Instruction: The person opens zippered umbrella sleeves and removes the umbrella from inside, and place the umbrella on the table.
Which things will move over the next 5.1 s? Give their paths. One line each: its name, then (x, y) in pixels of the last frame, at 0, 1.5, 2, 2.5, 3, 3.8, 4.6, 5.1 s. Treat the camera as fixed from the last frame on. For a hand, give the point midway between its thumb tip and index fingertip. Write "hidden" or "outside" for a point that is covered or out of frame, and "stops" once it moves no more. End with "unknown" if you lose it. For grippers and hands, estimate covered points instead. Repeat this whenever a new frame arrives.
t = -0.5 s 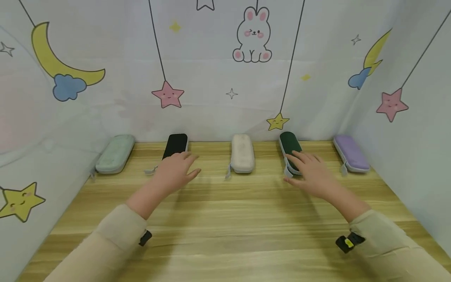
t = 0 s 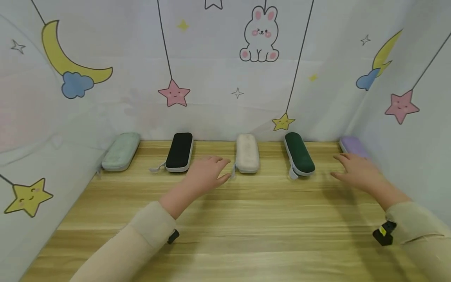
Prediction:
purple zippered umbrella case: (356, 152) (352, 158) (350, 164) (346, 170) (342, 177) (340, 178) (326, 191) (311, 197)
left hand: (226, 168) (250, 180) (263, 189) (265, 193) (265, 194) (268, 195) (274, 203) (272, 204)
right hand: (325, 164) (347, 166) (341, 171) (335, 178) (330, 182) (335, 179) (318, 193) (302, 200)

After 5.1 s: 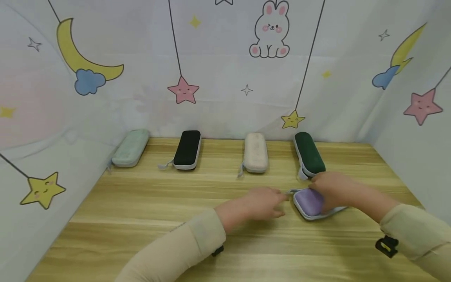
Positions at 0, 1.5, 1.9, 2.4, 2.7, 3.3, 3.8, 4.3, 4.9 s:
purple zippered umbrella case: (321, 200) (290, 211) (291, 211) (295, 208) (296, 211) (295, 213) (289, 208) (281, 198) (281, 199)
left hand: (280, 205) (257, 203) (250, 203) (249, 198) (252, 198) (257, 200) (262, 206) (256, 217) (264, 228)
right hand: (312, 201) (278, 211) (279, 210) (272, 200) (270, 193) (268, 191) (267, 182) (267, 172) (266, 174)

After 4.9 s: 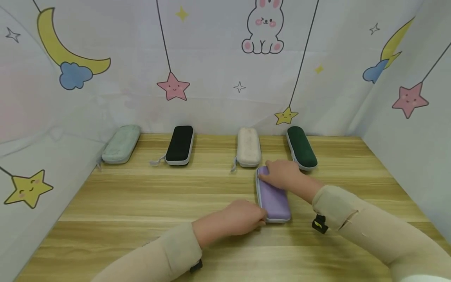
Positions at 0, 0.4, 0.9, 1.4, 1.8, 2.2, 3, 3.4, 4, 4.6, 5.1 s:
purple zippered umbrella case: (273, 194) (273, 194) (273, 192) (273, 193) (273, 194) (273, 195) (266, 198) (262, 200) (260, 202) stops
left hand: (257, 223) (252, 213) (254, 177) (272, 173) (278, 176) (277, 179) (268, 181) (265, 183) (263, 185) stops
right hand: (259, 169) (263, 186) (263, 223) (260, 222) (263, 228) (264, 228) (276, 228) (278, 222) (276, 209) (274, 196) (272, 192)

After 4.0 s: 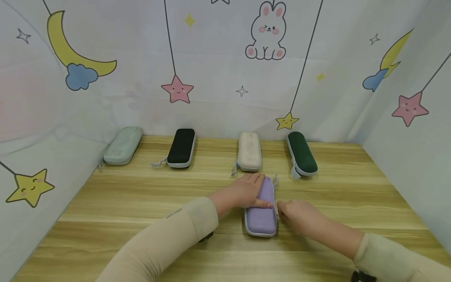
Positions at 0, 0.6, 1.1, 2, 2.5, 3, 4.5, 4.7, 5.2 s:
left hand: (264, 188) (262, 190) (261, 189) (243, 195) (239, 196) (238, 201) (240, 205) stops
right hand: (277, 213) (274, 200) (272, 196) (243, 239) (248, 232) (258, 220) (248, 201) stops

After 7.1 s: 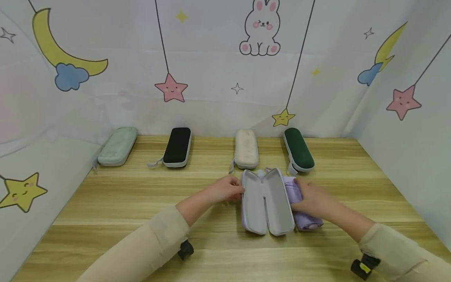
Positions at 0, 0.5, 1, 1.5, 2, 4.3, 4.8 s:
purple zippered umbrella case: (266, 202) (274, 202) (275, 205) (284, 208) (305, 212) hidden hidden
folded purple umbrella: (302, 204) (303, 204) (303, 201) (312, 199) (334, 201) hidden hidden
left hand: (239, 191) (245, 194) (248, 197) (252, 195) (251, 194) (273, 187) (268, 185)
right hand: (287, 191) (297, 208) (293, 215) (305, 214) (326, 216) unknown

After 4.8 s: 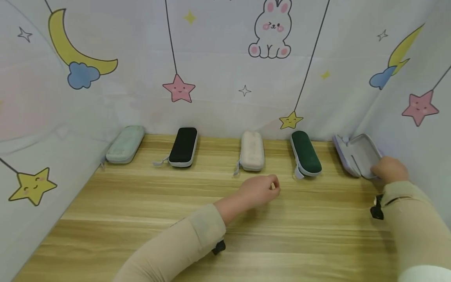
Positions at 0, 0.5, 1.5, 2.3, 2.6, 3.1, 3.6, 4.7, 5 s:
dark green zippered umbrella case: (306, 153) (306, 153) (307, 154) (299, 162) (297, 167) (290, 176) (283, 183) (282, 194) (284, 194)
left hand: (274, 188) (268, 187) (269, 178) (261, 181) (262, 185) (262, 191) (255, 184) (249, 190) (247, 192)

